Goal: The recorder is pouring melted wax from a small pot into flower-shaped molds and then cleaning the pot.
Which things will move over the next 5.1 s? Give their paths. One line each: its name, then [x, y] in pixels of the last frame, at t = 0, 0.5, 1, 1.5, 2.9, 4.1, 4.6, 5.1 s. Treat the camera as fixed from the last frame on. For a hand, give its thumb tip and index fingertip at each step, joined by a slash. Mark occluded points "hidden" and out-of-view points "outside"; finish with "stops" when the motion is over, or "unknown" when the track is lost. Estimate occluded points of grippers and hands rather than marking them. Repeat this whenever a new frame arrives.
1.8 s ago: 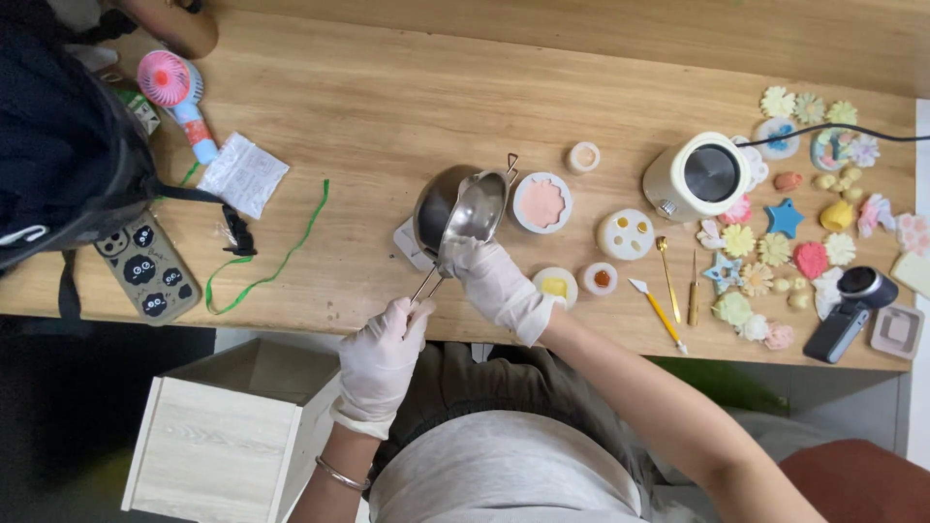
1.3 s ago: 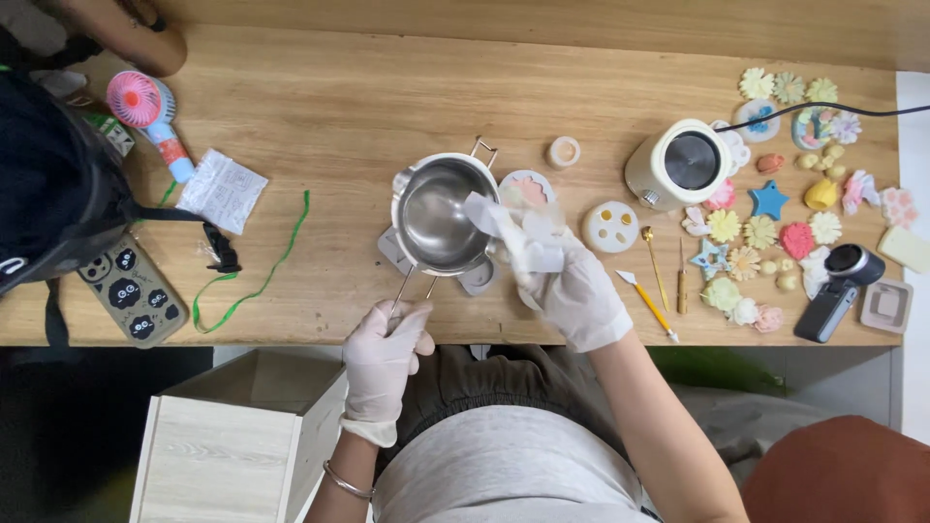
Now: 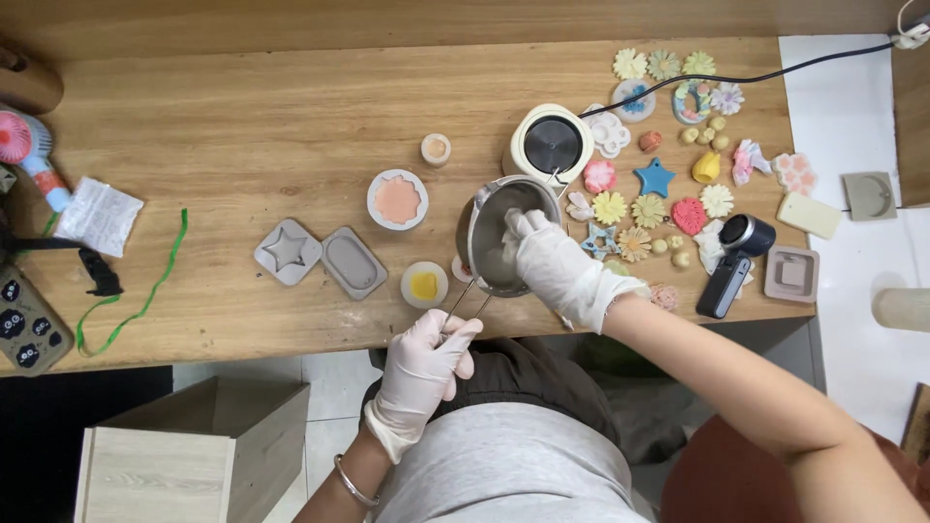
steel melting pot with wire handle: [506, 235] [543, 240] [544, 245] [541, 239] [565, 216] [578, 226] stops
crumpled white tissue: [514, 232] [526, 249] [551, 228] [525, 264] [523, 234] [538, 230] [550, 226] [567, 286]
left hand: [476, 326]/[469, 340] [517, 330]/[507, 346] [510, 333]/[502, 351] [507, 339]/[499, 352] [526, 319]/[523, 333] [525, 299]/[510, 324] [535, 313]/[523, 333] [516, 311]/[510, 329]
right hand: [518, 259]/[513, 246] [523, 240]/[521, 250] [565, 257]/[549, 237] [542, 272]/[521, 258] [508, 234]/[515, 241] [545, 256]/[534, 232] [528, 245]/[522, 236] [580, 290]/[562, 292]

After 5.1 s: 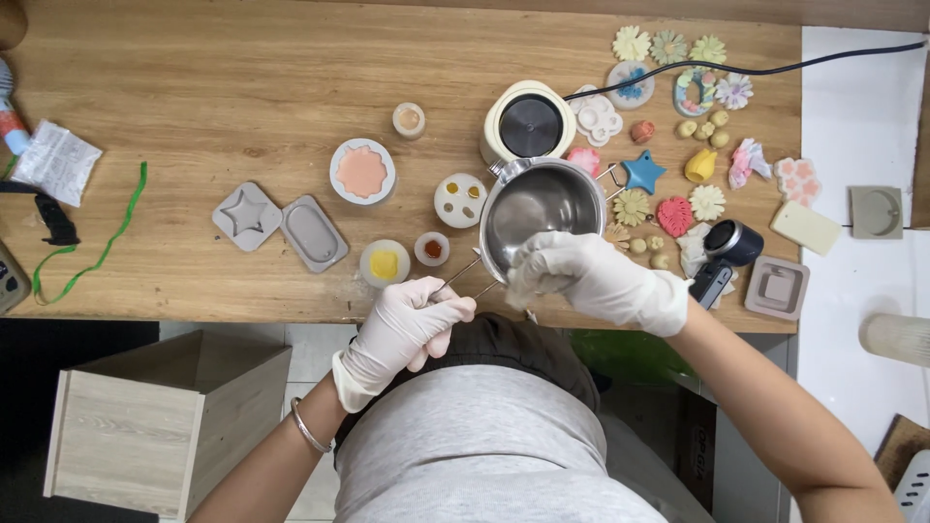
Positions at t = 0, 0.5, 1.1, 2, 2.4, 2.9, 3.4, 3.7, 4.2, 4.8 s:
steel melting pot with wire handle: [542, 221] [553, 240] [563, 236] [556, 236] [551, 242] [557, 212] [552, 211] [575, 221] [549, 223] [571, 223]
crumpled white tissue: [526, 279] [557, 208] [538, 260] [552, 227] [560, 244] [523, 266] [513, 268] [522, 232] [558, 234] [527, 250]
left hand: [467, 300]/[461, 318] [489, 309]/[477, 332] [509, 311]/[489, 330] [500, 319]/[497, 317] [484, 317]/[475, 318] [487, 312]/[481, 299] [478, 307]/[474, 297] [494, 324]/[486, 311] [466, 296]/[462, 303] [488, 305]/[481, 298]
right hand: [538, 284]/[520, 284] [555, 238]/[546, 217] [531, 265]/[530, 267] [548, 236]/[542, 224] [552, 257]/[547, 243] [517, 275]/[511, 262] [508, 282]/[506, 264] [510, 223]/[507, 230] [536, 254]/[527, 248] [517, 263]/[517, 257]

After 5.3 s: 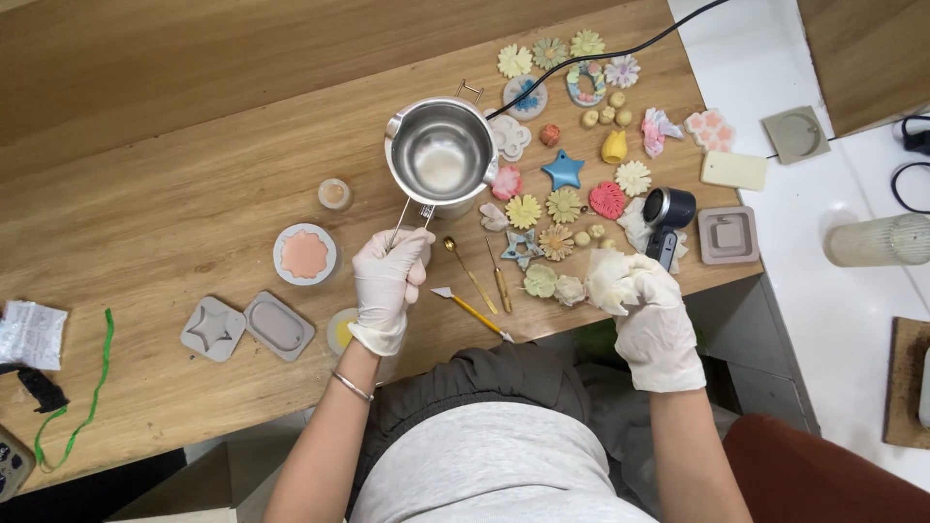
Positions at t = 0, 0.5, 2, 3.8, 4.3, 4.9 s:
crumpled white tissue: [610, 280] [612, 262] [473, 374] [723, 159] [653, 155] [700, 199]
left hand: [420, 234]/[424, 241] [423, 231]/[431, 233] [439, 412]/[441, 340] unknown
right hand: [627, 282]/[616, 272] [637, 261]/[620, 238] [486, 366]/[482, 355] [710, 159]/[715, 147] [640, 174]/[638, 159] [691, 149]/[739, 120]

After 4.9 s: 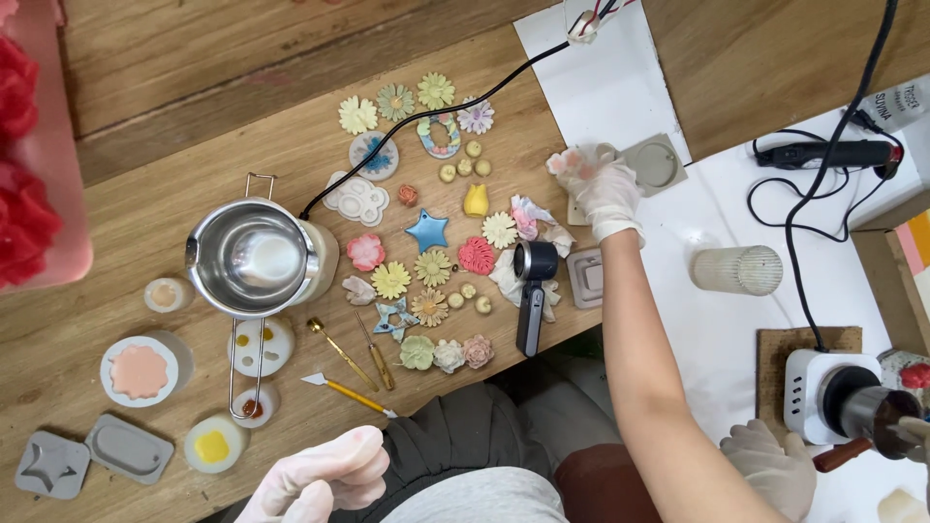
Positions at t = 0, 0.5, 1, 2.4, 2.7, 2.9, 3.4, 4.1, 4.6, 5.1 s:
white silicone mold with small pink flower cavities: [571, 164] [560, 146] [369, 318] [304, 408] [306, 406] [306, 409] [313, 410] [299, 383] [309, 392] [318, 393]
left hand: [317, 496]/[358, 450] [343, 450]/[366, 419] [321, 309]/[345, 276] [274, 364]/[306, 363] [281, 356]/[308, 355] [278, 359]/[304, 358] [282, 367]/[314, 359] [294, 349]/[324, 347] [306, 371]/[336, 370] [327, 348]/[346, 360]
right hand: [560, 177]/[602, 145] [541, 168]/[583, 138] [356, 340]/[404, 277] [355, 349]/[335, 342] [349, 352]/[329, 344] [353, 351]/[331, 344] [356, 350]/[342, 346] [313, 384]/[324, 357] [325, 386]/[329, 354] [324, 390]/[328, 355]

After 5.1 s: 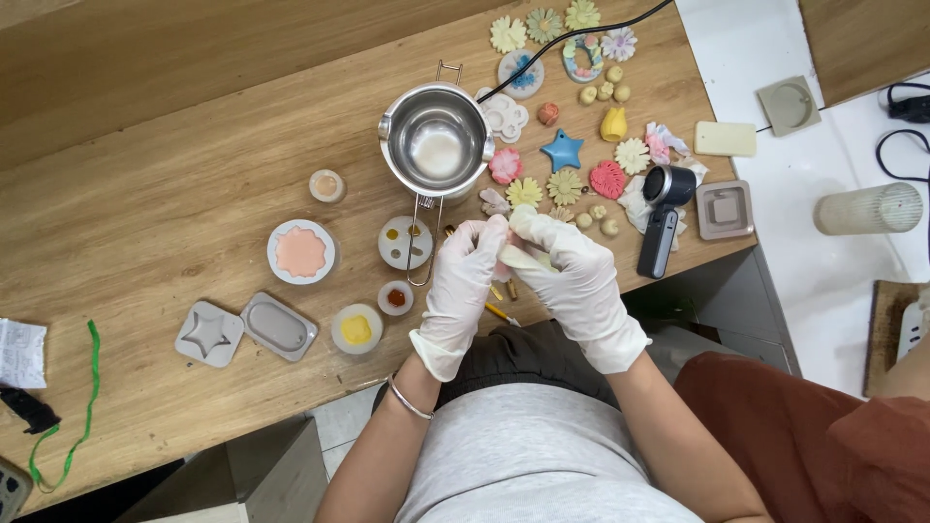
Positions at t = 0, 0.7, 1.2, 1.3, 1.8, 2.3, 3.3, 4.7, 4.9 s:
white silicone mold with small pink flower cavities: [507, 250] [511, 245] [521, 214] [521, 198] [503, 214] [501, 209] [505, 206] [490, 216] [497, 222]
small pink wax flowers: hidden hidden hidden hidden hidden [525, 244] [534, 245] [544, 237] [544, 245]
left hand: [499, 223]/[507, 242] [502, 231]/[503, 239] [500, 230]/[506, 233] [496, 228]/[501, 231] [507, 248]/[501, 243] [498, 230]/[507, 233] [504, 234]/[513, 229] [499, 234]/[472, 216] [503, 243]/[476, 223]
right hand: [507, 251]/[515, 217] [507, 253]/[518, 214] [511, 248]/[529, 200] [509, 247]/[535, 202] [516, 256]/[524, 214] [520, 248]/[531, 220] [528, 245]/[541, 220] [512, 243]/[529, 204] [513, 256]/[528, 225]

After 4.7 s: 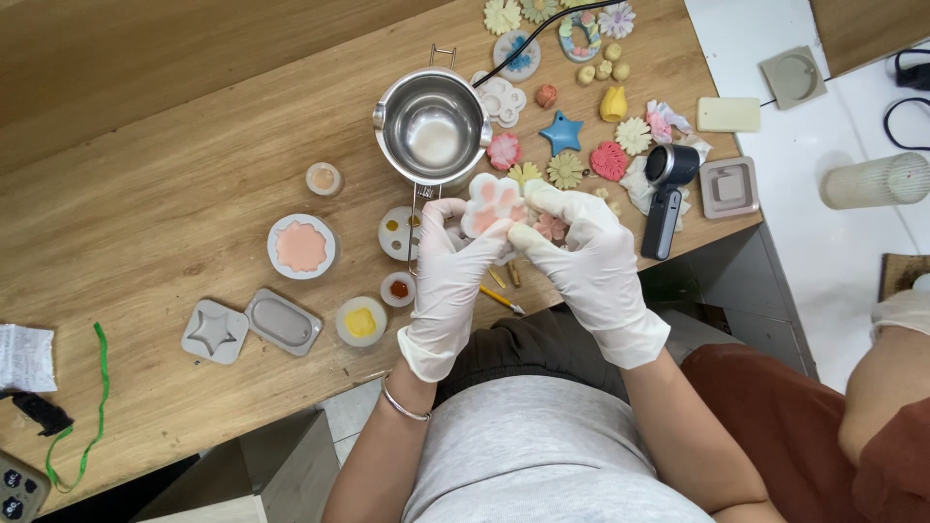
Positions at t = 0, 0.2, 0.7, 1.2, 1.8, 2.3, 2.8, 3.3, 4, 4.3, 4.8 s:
white silicone mold with small pink flower cavities: [494, 206] [501, 212] [506, 221] [467, 243] [469, 251] [487, 265] [422, 313] [426, 314] [452, 283] [460, 282] [457, 295]
small pink wax flowers: [549, 227] [550, 234] [533, 245] [516, 256] [512, 257] [545, 244] [501, 254] hidden hidden hidden hidden
left hand: [503, 224]/[475, 207] [508, 234]/[480, 214] [508, 240]/[489, 224] [477, 252]/[470, 240] [467, 208]/[466, 214] [461, 222]/[470, 224] [379, 300]/[407, 281] [388, 308]/[407, 286] [450, 277]/[432, 265] [457, 277]/[443, 264] [443, 260]/[446, 253]
right hand: [517, 234]/[533, 192] [519, 246]/[533, 214] [524, 248]/[526, 232] [485, 265]/[502, 243] [478, 262]/[492, 236] [557, 226]/[522, 218] [509, 236]/[491, 239] [459, 259]/[461, 253] [469, 281]/[480, 240] [474, 280]/[487, 239] [463, 282]/[466, 236]

